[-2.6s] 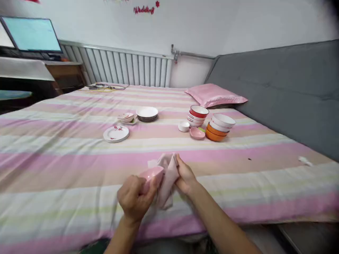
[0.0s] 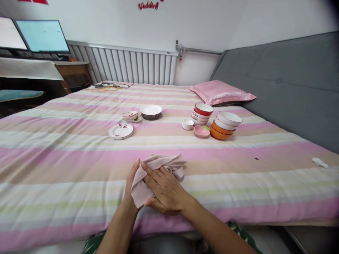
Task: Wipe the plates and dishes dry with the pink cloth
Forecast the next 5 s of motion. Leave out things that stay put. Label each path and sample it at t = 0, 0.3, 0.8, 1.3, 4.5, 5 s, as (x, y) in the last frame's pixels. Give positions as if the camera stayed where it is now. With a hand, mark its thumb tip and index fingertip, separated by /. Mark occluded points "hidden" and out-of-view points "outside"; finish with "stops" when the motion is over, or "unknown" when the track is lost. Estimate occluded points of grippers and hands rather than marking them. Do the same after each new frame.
pink peach-shaped bowl with green leaf: (140, 173) (140, 175) (141, 170) (141, 170) (155, 190) (152, 186)
pink cloth: (155, 176) (160, 171) (163, 171) (158, 180) (169, 173) (170, 177)
left hand: (143, 160)/(157, 158) (142, 159)/(150, 158) (134, 160)/(144, 162) (145, 167)/(141, 157) (154, 167)/(158, 173) (148, 165)/(151, 170)
right hand: (141, 205)/(139, 174) (143, 197)/(141, 173) (140, 198)/(134, 186) (166, 163)/(146, 176) (160, 168)/(160, 167) (162, 166)/(163, 169)

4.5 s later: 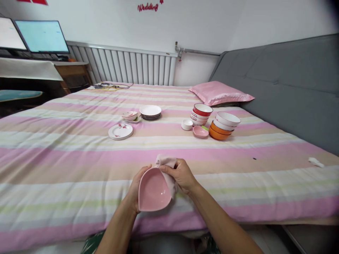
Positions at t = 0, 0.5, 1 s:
pink peach-shaped bowl with green leaf: (154, 189) (151, 185) (150, 181)
left hand: (153, 167)/(158, 172) (148, 164)/(150, 170) (143, 163)/(145, 167)

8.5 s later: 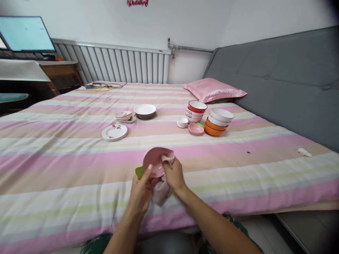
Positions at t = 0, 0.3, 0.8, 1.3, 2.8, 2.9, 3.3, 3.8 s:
pink peach-shaped bowl with green leaf: (156, 162) (155, 168) (151, 171) (151, 169) (147, 168) (150, 169) (146, 167) (144, 164)
pink cloth: (163, 186) (166, 185) (166, 184) (166, 187) (175, 174) (173, 172) (159, 164) (155, 166)
left hand: (153, 165)/(154, 163) (156, 170)/(154, 165) (151, 174)/(152, 167) (148, 173)/(149, 169) (134, 161)/(142, 163) (134, 160)/(145, 162) (138, 161)/(148, 162) (130, 160)/(141, 163)
right hand: (163, 160)/(161, 157) (169, 164)/(163, 163) (165, 161)/(156, 152) (161, 160)/(154, 158) (190, 143)/(185, 136) (186, 145)/(182, 138) (144, 182)/(143, 158) (147, 181)/(145, 186)

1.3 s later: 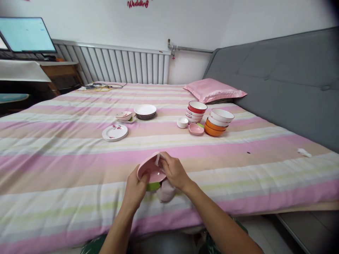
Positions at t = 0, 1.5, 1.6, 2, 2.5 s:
pink peach-shaped bowl with green leaf: (151, 169) (147, 168) (150, 168) (146, 167) (144, 164)
pink cloth: (166, 187) (175, 174) (173, 172) (159, 164) (155, 165)
left hand: (149, 172)/(150, 169) (135, 160)/(143, 163) (134, 160)/(145, 162) (138, 161)/(148, 161) (131, 159)/(141, 162)
right hand: (161, 160)/(154, 158) (190, 143)/(186, 136) (186, 145)/(182, 138) (145, 181)/(144, 158) (147, 180)/(145, 185)

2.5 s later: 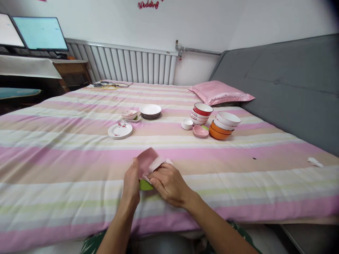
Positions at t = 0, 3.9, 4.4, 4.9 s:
pink peach-shaped bowl with green leaf: (147, 163) (199, 130) stops
pink cloth: (159, 165) (173, 168) (169, 176) (169, 176)
left hand: (135, 158)/(145, 161) (137, 164)/(132, 163) (133, 164)/(130, 163) (130, 166)/(128, 165)
right hand: (151, 180)/(148, 184) (174, 131)/(173, 133) (154, 131)/(154, 133) (127, 132)/(130, 133)

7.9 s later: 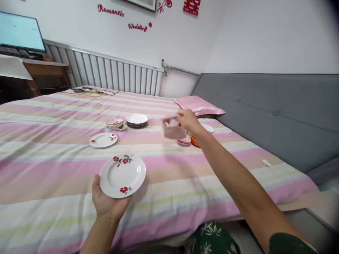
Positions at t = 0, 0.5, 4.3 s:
pink cloth: (173, 128) (163, 165) (141, 194)
left hand: (98, 174)/(115, 161) (103, 174)/(119, 162) (130, 174)/(145, 163)
right hand: (179, 116)/(177, 118) (153, 159)/(159, 163) (138, 170)/(140, 154)

